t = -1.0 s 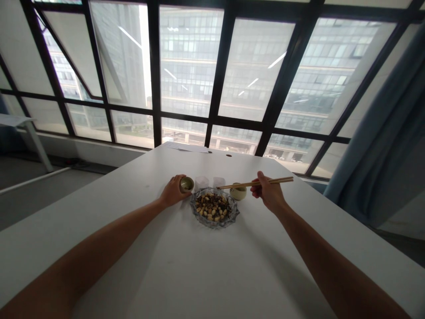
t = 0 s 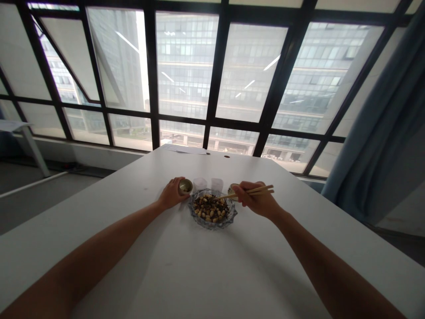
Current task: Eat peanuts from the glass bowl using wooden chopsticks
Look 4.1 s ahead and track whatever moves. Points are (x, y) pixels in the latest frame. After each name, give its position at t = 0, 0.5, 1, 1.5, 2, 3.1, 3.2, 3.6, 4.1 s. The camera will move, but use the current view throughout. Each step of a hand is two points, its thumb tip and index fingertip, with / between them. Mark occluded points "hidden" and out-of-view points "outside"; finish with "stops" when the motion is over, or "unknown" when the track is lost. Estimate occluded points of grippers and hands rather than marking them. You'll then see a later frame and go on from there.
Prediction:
wooden chopsticks: (246, 193) (253, 184) (260, 179) (258, 185) (256, 187) (250, 187) (248, 190) (255, 188) (250, 193)
small clear plastic cup: (216, 184) (216, 184) (216, 184) (224, 179) (226, 179) (218, 184) stops
left hand: (187, 195)/(185, 179) (188, 193)/(183, 178) (203, 183)/(198, 169) (219, 187)/(227, 170) (223, 186)/(224, 168) (188, 186)/(179, 177) stops
right hand: (234, 184)/(240, 195) (246, 170)/(244, 184) (254, 168)/(251, 180) (250, 178)/(250, 188) (250, 179)/(246, 189) (240, 179)/(240, 191) (235, 184)/(238, 195) (243, 179)/(247, 195) (234, 189)/(242, 201)

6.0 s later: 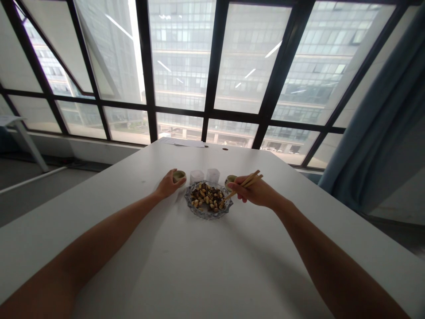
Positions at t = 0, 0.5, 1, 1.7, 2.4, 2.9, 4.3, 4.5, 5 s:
wooden chopsticks: (242, 186) (246, 178) (248, 176) (243, 179) (253, 173) (239, 186) (269, 174) stops
left hand: (185, 178)/(177, 170) (185, 179)/(177, 170) (186, 182)/(177, 172) (187, 183)/(179, 168) (188, 185)/(180, 171) (188, 185)/(181, 171) (231, 187)/(229, 169) (233, 192)/(237, 173) (235, 192)/(237, 174)
right hand: (226, 184)/(238, 195) (237, 168)/(238, 182) (243, 162)/(242, 177) (238, 167)/(237, 180) (248, 160)/(244, 172) (233, 179)/(232, 186) (266, 163)/(261, 173) (268, 164)/(264, 175) (268, 165)/(263, 176)

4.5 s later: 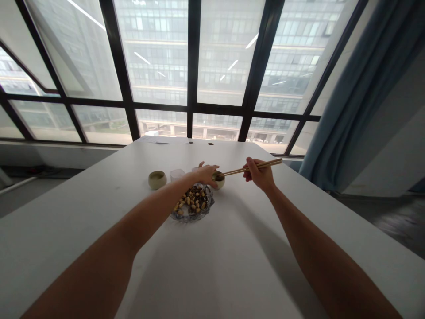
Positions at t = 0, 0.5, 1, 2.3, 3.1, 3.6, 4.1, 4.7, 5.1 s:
wooden chopsticks: (252, 167) (251, 167) (228, 181) (219, 183) (226, 172) (222, 176) (221, 169) (248, 159) (252, 162)
left hand: (217, 188)/(220, 168) (219, 188)/(220, 169) (176, 170)/(175, 165) (165, 180)/(157, 171) (166, 181)/(158, 171) (168, 186)/(161, 171) (168, 186)/(161, 172) (183, 173)/(176, 161) (223, 185)/(216, 173)
right hand: (246, 157)/(244, 168) (246, 158)/(244, 169) (214, 173)/(223, 185) (201, 181)/(217, 193) (214, 161)/(220, 175) (209, 166)/(213, 179) (220, 153)/(218, 168) (240, 146)/(239, 161) (245, 149)/(245, 163)

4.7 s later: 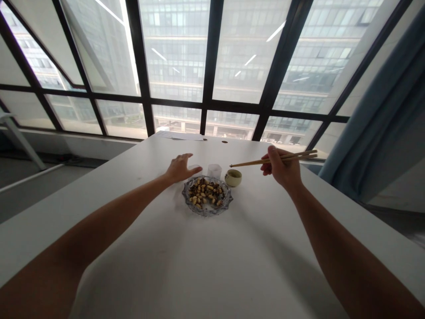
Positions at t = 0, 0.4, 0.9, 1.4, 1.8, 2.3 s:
wooden chopsticks: (274, 159) (276, 163) (276, 165) (278, 162) (246, 181) (243, 180)
left hand: (201, 170)/(193, 157) (239, 185)/(232, 172) (236, 190)/(237, 173) (235, 186)/(232, 172) (195, 169)/(194, 164) (181, 178)/(173, 165)
right hand: (267, 146)/(263, 161) (270, 149)/(267, 163) (264, 155)/(263, 168) (274, 144)/(265, 163) (233, 171)/(239, 185) (234, 172)/(234, 183)

